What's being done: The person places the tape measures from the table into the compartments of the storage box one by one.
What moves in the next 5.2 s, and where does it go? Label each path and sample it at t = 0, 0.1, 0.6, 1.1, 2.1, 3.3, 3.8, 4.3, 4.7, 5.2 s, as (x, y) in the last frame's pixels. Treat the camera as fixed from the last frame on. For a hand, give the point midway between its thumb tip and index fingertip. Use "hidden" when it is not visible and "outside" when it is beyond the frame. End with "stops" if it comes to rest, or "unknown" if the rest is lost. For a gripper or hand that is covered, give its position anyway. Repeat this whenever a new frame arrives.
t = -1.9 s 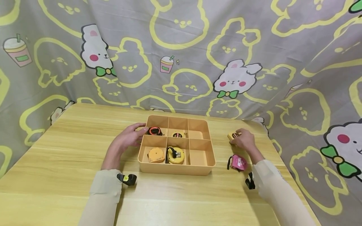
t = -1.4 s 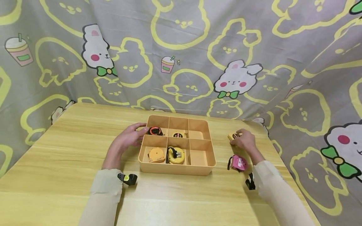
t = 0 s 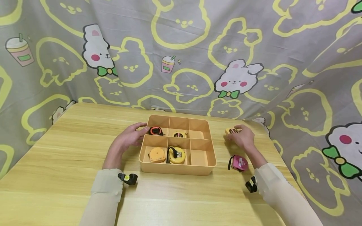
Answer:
yellow tape measure with round black label: (232, 131) (231, 130) (224, 126) (215, 123) (202, 121) (197, 126) (198, 127) (197, 128) stops
right hand: (233, 132) (232, 131) (224, 126) (214, 124) (201, 122) (196, 126) (196, 128) (196, 129) stops

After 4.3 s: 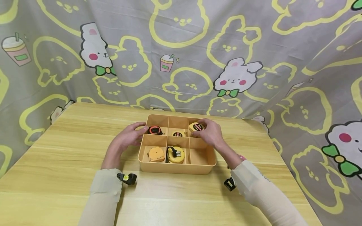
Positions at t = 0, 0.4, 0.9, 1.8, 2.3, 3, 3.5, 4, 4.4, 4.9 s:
yellow tape measure with round black label: (196, 127) (196, 129) (196, 129) (196, 130) (195, 131) (196, 133) stops
right hand: (195, 128) (195, 130) (194, 130) (194, 130) (194, 130) (195, 129) (195, 129) (196, 129) (199, 128) (209, 127)

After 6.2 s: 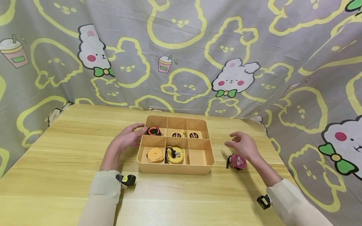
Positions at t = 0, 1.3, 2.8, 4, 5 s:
pink tape measure: (238, 161) (237, 161) (235, 159) (235, 150) (231, 139)
right hand: (229, 140) (233, 158) (233, 161) (232, 149) (226, 138)

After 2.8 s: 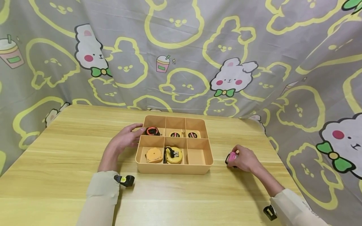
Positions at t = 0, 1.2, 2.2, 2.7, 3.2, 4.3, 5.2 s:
pink tape measure: (234, 158) (233, 149) (228, 138) (220, 136) (213, 138) (200, 146) (198, 151)
right hand: (232, 160) (231, 149) (224, 137) (217, 136) (209, 139) (196, 149) (193, 153)

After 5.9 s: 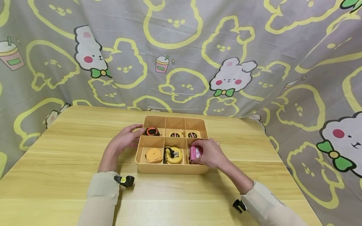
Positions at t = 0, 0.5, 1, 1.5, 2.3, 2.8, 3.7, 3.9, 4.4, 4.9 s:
right hand: (192, 155) (191, 157) (191, 157) (191, 157) (197, 142) (201, 138) (203, 137) (207, 133) (206, 135) (206, 136)

